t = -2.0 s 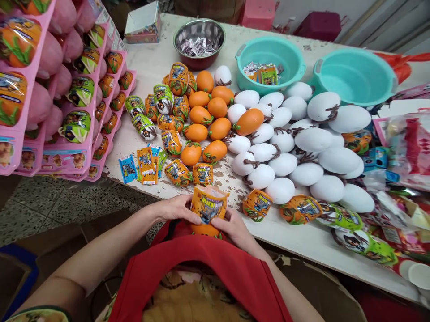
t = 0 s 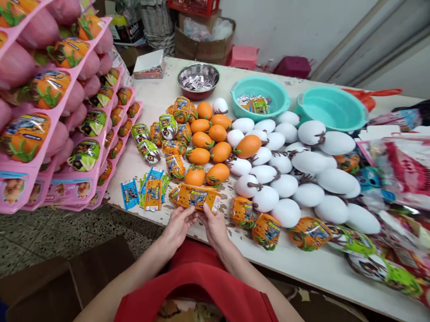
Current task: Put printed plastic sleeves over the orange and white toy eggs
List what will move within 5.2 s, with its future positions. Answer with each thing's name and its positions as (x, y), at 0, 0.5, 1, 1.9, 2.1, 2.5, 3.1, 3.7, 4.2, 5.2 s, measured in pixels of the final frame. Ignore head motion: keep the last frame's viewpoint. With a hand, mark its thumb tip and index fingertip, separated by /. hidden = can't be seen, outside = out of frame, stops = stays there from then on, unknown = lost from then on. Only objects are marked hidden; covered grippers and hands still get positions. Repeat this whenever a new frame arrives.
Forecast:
orange toy egg: (218, 174) (218, 174) (218, 174) (213, 171) (213, 170) (194, 197) (182, 205) (177, 205) (177, 220) (220, 176)
orange printed sleeve: (198, 198) (208, 198) (203, 200) (167, 185) (166, 184) (169, 182) (173, 190) (176, 188) (178, 206) (219, 173)
left hand: (191, 204)/(186, 203) (205, 199)/(196, 204) (195, 193)/(189, 203) (163, 179)/(165, 178) (161, 179)/(162, 177) (164, 174)/(171, 172) (171, 180)/(172, 187) (168, 178)/(172, 172) (170, 215)/(182, 205) (150, 188)/(143, 190)
right hand: (204, 205)/(201, 203) (210, 206)/(212, 210) (214, 202)/(212, 201) unknown

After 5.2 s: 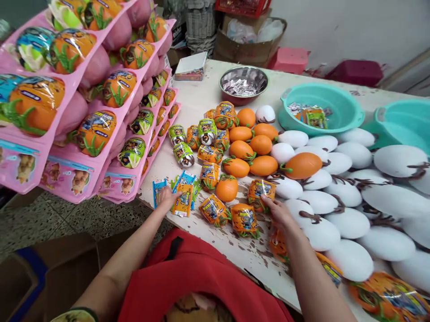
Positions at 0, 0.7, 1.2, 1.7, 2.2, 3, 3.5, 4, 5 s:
orange toy egg: (226, 188) (226, 188) (226, 188) (226, 188) (226, 188) (226, 188) (227, 188) (227, 216) (219, 231)
orange printed sleeve: (183, 199) (178, 199) (178, 191) (175, 195) (176, 190) (191, 195) (196, 190) (201, 185) (208, 208)
left hand: (182, 193)/(174, 193) (179, 193)/(176, 191) (169, 195)/(167, 190) (165, 186)/(167, 190) (172, 186)/(170, 188) (188, 196)/(186, 200) (198, 187)/(200, 185) (199, 182)/(203, 179) (213, 196)/(212, 202)
right hand: (261, 194)/(261, 197) (206, 218)/(206, 210) (182, 196)/(183, 197) (180, 191)/(189, 192) (183, 188)/(190, 190) (200, 200)/(202, 201) (223, 185)/(238, 180) (237, 217)/(228, 195) (227, 237)/(217, 214)

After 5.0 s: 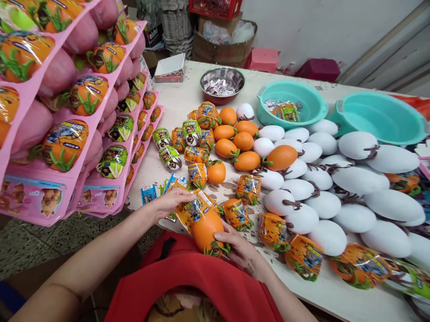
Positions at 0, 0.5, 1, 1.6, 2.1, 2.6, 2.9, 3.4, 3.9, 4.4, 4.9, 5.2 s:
orange toy egg: (209, 232) (206, 231) (203, 233) (218, 212) (215, 189) (218, 187) stops
orange toy egg: (216, 173) (216, 173) (216, 173) (216, 173) (216, 173) (216, 173) (216, 173) (213, 164) (215, 173) (207, 209) (203, 206) (197, 222)
orange printed sleeve: (195, 210) (203, 211) (203, 217) (217, 211) (215, 189) (218, 187) stops
orange printed sleeve: hidden (173, 194) (173, 194) (173, 194) (171, 191) (180, 195) (187, 199) (184, 178) (195, 180) (196, 198) (199, 191) (198, 205)
left hand: (200, 197)/(199, 203) (194, 208)/(202, 204) (199, 231)/(207, 214) (183, 210)/(186, 205) (169, 191)/(168, 192) (172, 189)/(172, 198) (180, 190)/(181, 192) (180, 176)/(184, 172) (186, 174)/(188, 170) (200, 183)/(196, 187) (191, 176)/(191, 171) (195, 214)/(202, 204)
right hand: (216, 236)/(206, 215) (212, 238)/(206, 208) (212, 227)/(205, 212) (218, 221)/(216, 209) (218, 196)/(218, 190) (190, 192)/(191, 190) (191, 197)/(193, 198) (212, 165)/(218, 162) (220, 173)/(230, 165) (214, 208)/(208, 197) (209, 205)/(202, 194) (207, 217)/(200, 202)

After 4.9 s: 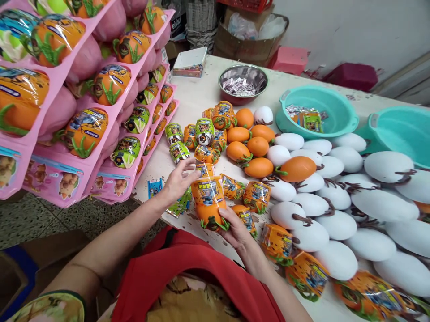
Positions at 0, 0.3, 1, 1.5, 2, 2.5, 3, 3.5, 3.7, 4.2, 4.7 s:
orange toy egg: (210, 208) (203, 224) (211, 218) (236, 166) (231, 169) stops
orange printed sleeve: (208, 192) (205, 207) (211, 214) (236, 166) (231, 169) stops
orange printed sleeve: hidden hidden hidden hidden hidden hidden hidden (166, 200) (167, 199) (188, 200) (223, 188)
blue printed sleeve: (178, 182) (178, 182) (178, 182) (176, 181) (168, 182) (156, 189) (152, 191) (154, 195) (150, 192) (158, 189) (158, 189)
left hand: (202, 178)/(203, 172) (203, 216)/(209, 206) (192, 215)/(195, 207) (174, 180)/(171, 183) (168, 179)/(167, 181) (158, 184)/(156, 186) (150, 188)/(150, 191) (155, 190)/(155, 193) (152, 187)/(150, 185) (189, 194)/(188, 197) (214, 190)/(206, 196)
right hand: (217, 209)/(210, 196) (214, 221)/(208, 205) (215, 227)/(210, 215) (230, 171)/(234, 171) (229, 173)/(236, 166) (179, 194)/(175, 186) (177, 211)/(176, 204) (164, 193)/(170, 199) (173, 193)/(177, 199) (192, 197)/(197, 204) (232, 196)/(233, 198)

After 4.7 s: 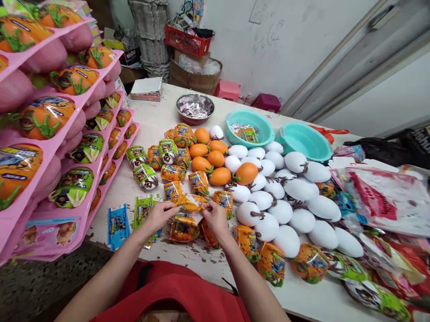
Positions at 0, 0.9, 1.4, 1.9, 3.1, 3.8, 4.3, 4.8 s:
orange toy egg: (246, 174) (253, 170) (205, 218) (203, 219) (189, 237) (183, 257) (183, 240) hidden
orange printed sleeve: (190, 205) (173, 193) (184, 215) (170, 203) (184, 215) (183, 246) (182, 236) hidden
left hand: (181, 209)/(174, 217) (169, 187)/(171, 185) (184, 198)/(187, 199) (173, 194)/(174, 197) (176, 214)/(181, 211) (176, 264)/(182, 252) (177, 246)/(184, 236) (141, 212)/(136, 218)
right hand: (200, 210)/(201, 212) (242, 169)/(260, 169) (213, 213)/(207, 210) (212, 216)/(206, 212) (198, 232)/(190, 218) (191, 262)/(184, 248) (187, 246)/(184, 232) unknown

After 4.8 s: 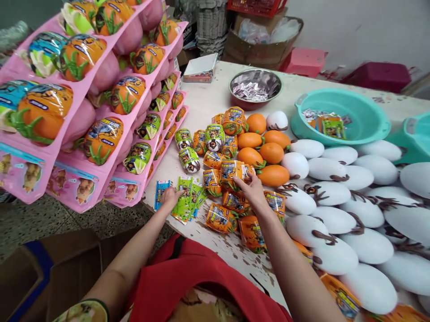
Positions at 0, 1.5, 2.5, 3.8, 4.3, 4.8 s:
white toy egg: (308, 230) (308, 230) (274, 247) (248, 249) (278, 234) (299, 224)
green printed sleeve: (183, 197) (254, 208) (265, 227) (252, 256) (279, 236) (296, 223)
green printed sleeve: hidden (202, 201) (202, 201) (202, 201) (202, 201) (193, 202)
left hand: (182, 191)/(177, 194) (242, 195)/(240, 194) (261, 212)/(261, 211) (232, 269)/(239, 250) (189, 197)/(181, 196) (189, 192)/(184, 190)

